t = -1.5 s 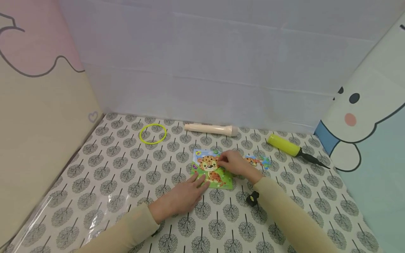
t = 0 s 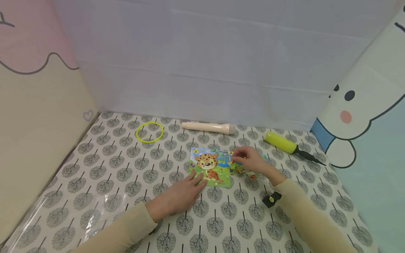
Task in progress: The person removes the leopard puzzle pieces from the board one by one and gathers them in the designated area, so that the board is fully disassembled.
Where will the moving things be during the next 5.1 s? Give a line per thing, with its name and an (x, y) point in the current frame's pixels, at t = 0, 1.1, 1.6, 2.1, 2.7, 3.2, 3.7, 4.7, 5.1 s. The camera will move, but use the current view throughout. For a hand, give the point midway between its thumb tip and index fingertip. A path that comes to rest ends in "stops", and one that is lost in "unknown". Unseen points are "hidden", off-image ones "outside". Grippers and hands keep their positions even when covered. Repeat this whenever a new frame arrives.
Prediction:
blue and green puzzle piece: (237, 167) (265, 173) (266, 174) hidden hidden hidden (269, 173) stops
right hand: (232, 159) (262, 167) (262, 167) (257, 165) (241, 162) (228, 162) (212, 162) (197, 167) (197, 167)

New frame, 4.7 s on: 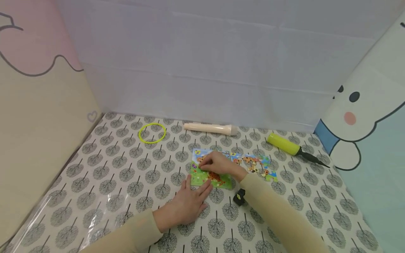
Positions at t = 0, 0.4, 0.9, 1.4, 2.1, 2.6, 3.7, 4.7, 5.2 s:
green grass corner puzzle piece: (199, 179) (199, 177) (200, 177) (201, 173) (238, 184) stops
right hand: (198, 168) (198, 168) (199, 167) (203, 162) (236, 175) (237, 177) (224, 172) (206, 171) (206, 173)

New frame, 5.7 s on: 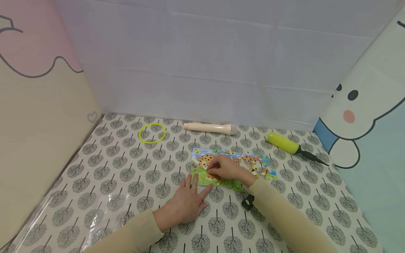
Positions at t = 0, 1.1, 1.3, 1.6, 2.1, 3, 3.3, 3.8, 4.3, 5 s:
leopard body puzzle piece: (214, 179) (214, 178) (214, 177) (215, 175) (222, 174) (257, 186) stops
right hand: (206, 172) (207, 171) (207, 169) (208, 167) (219, 164) (252, 182) (251, 180) (250, 173) (228, 172) (219, 172)

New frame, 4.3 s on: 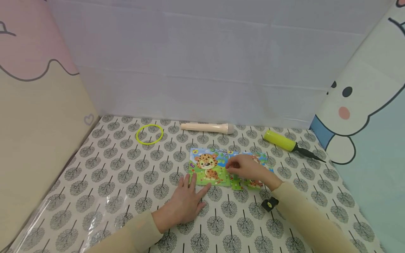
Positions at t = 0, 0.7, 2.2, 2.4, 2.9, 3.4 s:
green corner puzzle piece with leopard tail: (223, 181) (224, 180) (269, 185) (273, 188) stops
right hand: (226, 171) (217, 171) (265, 176) (268, 178) stops

